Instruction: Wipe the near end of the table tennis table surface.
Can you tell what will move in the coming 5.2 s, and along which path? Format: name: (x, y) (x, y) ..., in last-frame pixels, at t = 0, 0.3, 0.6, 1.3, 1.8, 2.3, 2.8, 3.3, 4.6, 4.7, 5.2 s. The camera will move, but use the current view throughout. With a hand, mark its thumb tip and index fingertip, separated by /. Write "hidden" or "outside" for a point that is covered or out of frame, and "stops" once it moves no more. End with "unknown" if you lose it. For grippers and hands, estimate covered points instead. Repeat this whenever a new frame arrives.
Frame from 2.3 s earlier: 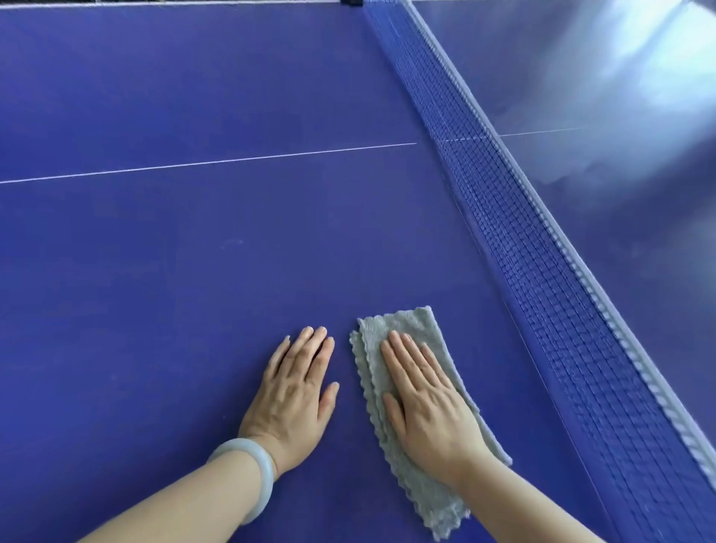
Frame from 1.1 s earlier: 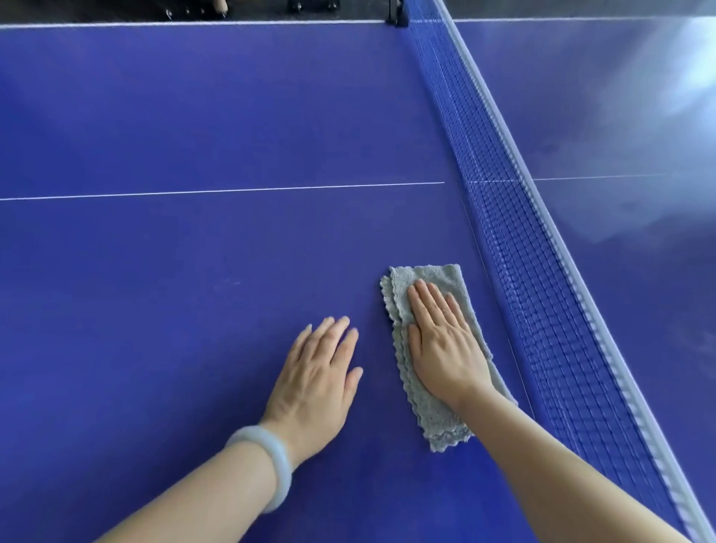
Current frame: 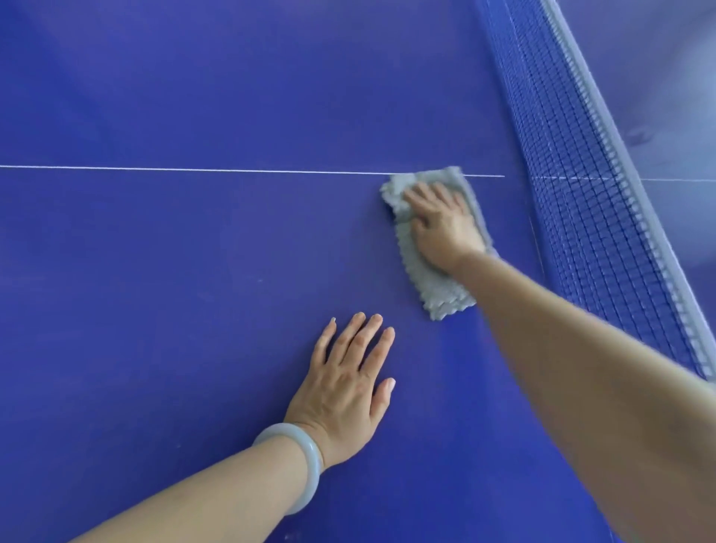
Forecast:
folded grey cloth with scalloped edge: (441, 241) (479, 399) (457, 230) (398, 478) (384, 521) (366, 389) (345, 499) (310, 390) (357, 262) (373, 241) (220, 262)
left hand: (385, 378)/(380, 334) (386, 378)/(380, 335) (386, 376)/(382, 332) (346, 353)/(358, 323) (425, 491)/(395, 422) (399, 363)/(390, 311) (392, 498)/(389, 426) (345, 365)/(340, 317) (388, 238)/(394, 202) (400, 218)/(407, 185) (239, 227)/(225, 199)
right hand: (420, 218)/(409, 191) (444, 366)/(447, 321) (437, 201)/(447, 177) (391, 429)/(385, 373) (457, 378)/(481, 335) (441, 383)/(451, 335) (418, 310)/(436, 277) (411, 283)/(440, 252) (415, 236)/(445, 215) (416, 232)/(447, 214) (415, 238)/(448, 216)

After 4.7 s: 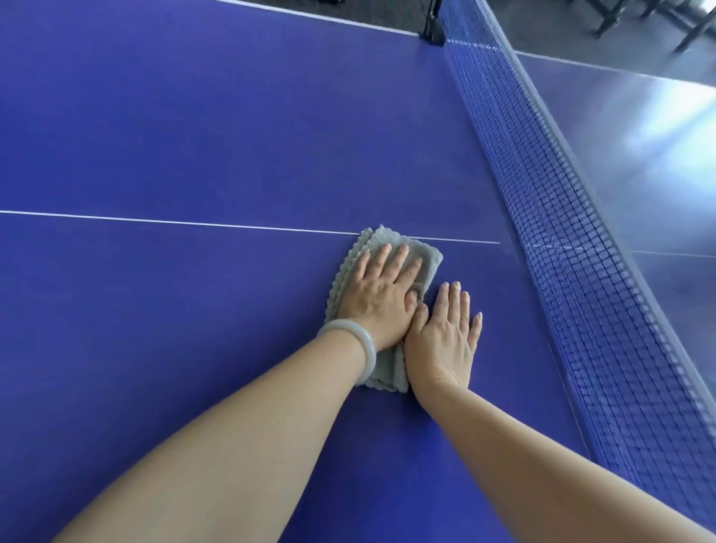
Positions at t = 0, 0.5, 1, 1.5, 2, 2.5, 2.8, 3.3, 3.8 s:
folded grey cloth with scalloped edge: (378, 309) (204, 339) (214, 475) (229, 459) outside outside outside outside outside
left hand: (409, 287)/(413, 251) (231, 299)/(210, 262) (250, 431)/(234, 373) (256, 421)/(232, 365) outside outside outside outside outside
right hand: (428, 303)/(453, 283) (425, 309)/(454, 285) (421, 308)/(451, 285) (463, 446)/(472, 397) (444, 446)/(465, 398) (443, 446)/(464, 398) (438, 489)/(453, 428) outside outside

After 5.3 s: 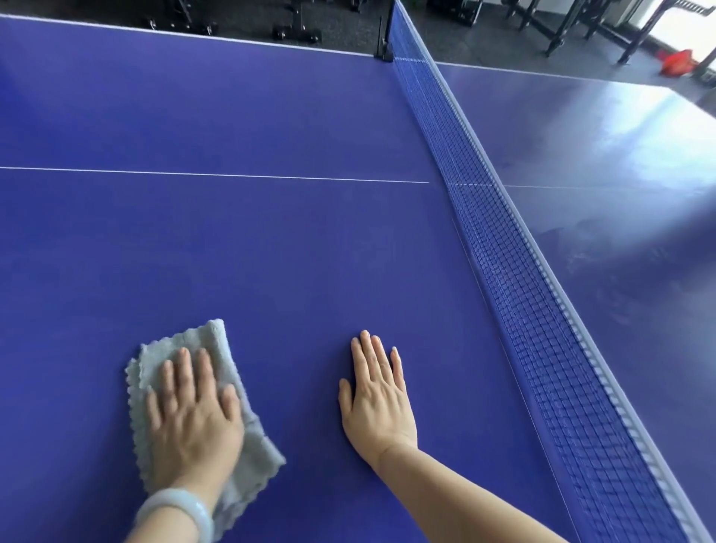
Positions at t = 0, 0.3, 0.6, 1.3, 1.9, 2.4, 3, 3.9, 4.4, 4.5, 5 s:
folded grey cloth with scalloped edge: (199, 425) (247, 485) (172, 494) outside outside (54, 532) (226, 483) (235, 359) (213, 290) (133, 338) (233, 287)
left hand: (227, 392)/(199, 364) (291, 469)/(288, 421) (204, 454)/(172, 418) outside/(173, 483) outside (104, 489)/(108, 427) (185, 432)/(199, 390) (97, 423)/(104, 377) (102, 423)/(107, 381) (103, 425)/(107, 389) (5, 387)/(15, 362)
right hand: (347, 379)/(358, 336) (347, 376)/(361, 334) (342, 379)/(359, 338) (277, 434)/(291, 384) (269, 443)/(291, 387) (277, 437)/(289, 386) (280, 432)/(289, 385) (209, 346)/(223, 306) (194, 278)/(202, 247) (104, 334)/(99, 302) (215, 279)/(219, 250)

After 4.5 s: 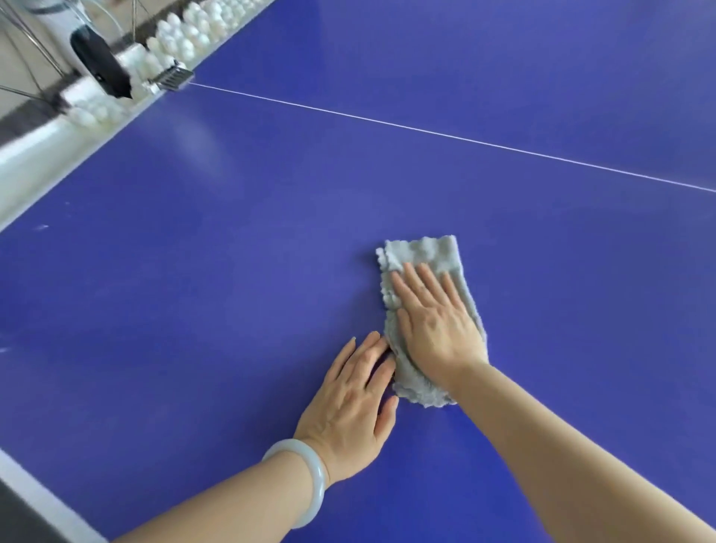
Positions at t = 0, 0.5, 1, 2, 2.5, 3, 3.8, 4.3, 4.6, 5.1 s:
folded grey cloth with scalloped edge: (431, 319) (534, 298) (363, 350) (405, 317) (390, 309) (532, 288) (468, 212) (449, 300) (494, 263) (476, 353)
left hand: (392, 395)/(392, 356) (327, 321)/(331, 298) (293, 287)/(294, 265) (293, 284)/(294, 265) (294, 285)/(293, 266) (375, 260)/(379, 230) (380, 260)/(382, 234) (372, 259)/(377, 226) (373, 260)/(379, 226) (255, 299)/(265, 278)
right hand: (405, 304)/(402, 268) (511, 280)/(521, 246) (341, 342)/(337, 303) (381, 307)/(380, 271) (367, 299)/(368, 264) (508, 271)/(525, 236) (446, 200)/(439, 180) (429, 289)/(425, 257) (474, 245)/(502, 221) (451, 330)/(472, 295)

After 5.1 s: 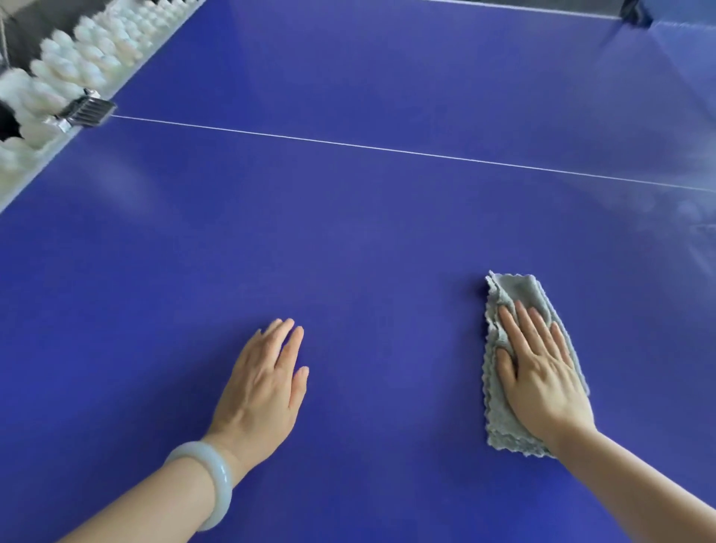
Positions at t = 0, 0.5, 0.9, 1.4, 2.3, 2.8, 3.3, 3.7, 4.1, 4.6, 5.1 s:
folded grey cloth with scalloped edge: (531, 366) (371, 400) (504, 420) (589, 533) outside outside outside outside (321, 528) outside outside
left hand: (299, 367)/(291, 337) (295, 378)/(289, 336) (297, 379)/(291, 335) (292, 463)/(299, 419) (288, 523)/(299, 462) (288, 524)/(298, 460) (178, 504)/(203, 460) (113, 509)/(145, 447) (111, 504)/(147, 445) (108, 505)/(141, 448) outside/(173, 513)
right hand: (504, 350)/(508, 310) (344, 385)/(356, 338) (479, 392)/(512, 357) (562, 512)/(573, 457) outside outside outside/(405, 522) outside/(188, 504) (287, 503)/(336, 459) (352, 446)/(389, 411) (322, 446)/(364, 402)

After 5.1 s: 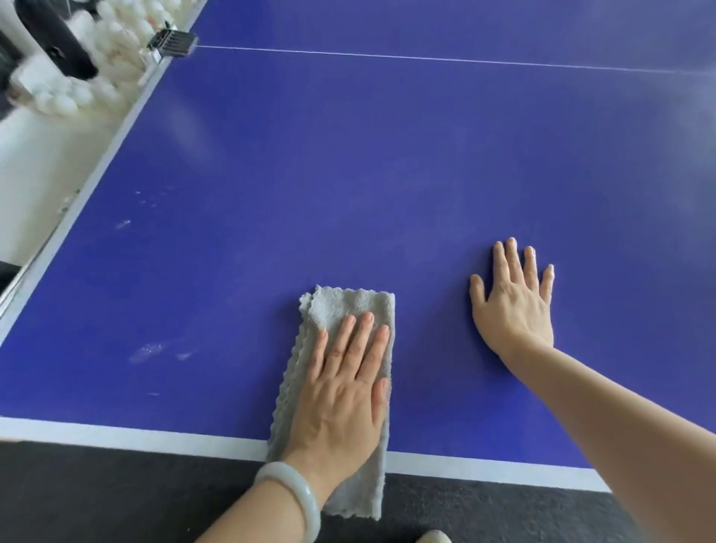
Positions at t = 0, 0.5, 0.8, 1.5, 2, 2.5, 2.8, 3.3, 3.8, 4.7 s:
folded grey cloth with scalloped edge: (338, 399) (336, 336) (225, 387) (147, 396) (154, 394) (41, 382) (171, 403) (164, 392) (62, 412) (48, 412)
left hand: (381, 373)/(378, 325) (371, 307)/(355, 265) (258, 357)/(250, 312) (178, 363)/(166, 320) (181, 359)/(166, 316) (62, 341)/(32, 306) (203, 397)/(191, 347) (195, 368)/(171, 323) (85, 389)/(63, 356) (21, 361)/outside
right hand: (480, 276)/(504, 245) (406, 280)/(425, 244) (349, 287)/(368, 251) (346, 290)/(364, 249) (228, 310)/(234, 266) (218, 313)/(239, 272) (209, 313)/(237, 271) (212, 315)/(242, 273) (143, 309)/(131, 269) (129, 303)/(136, 269)

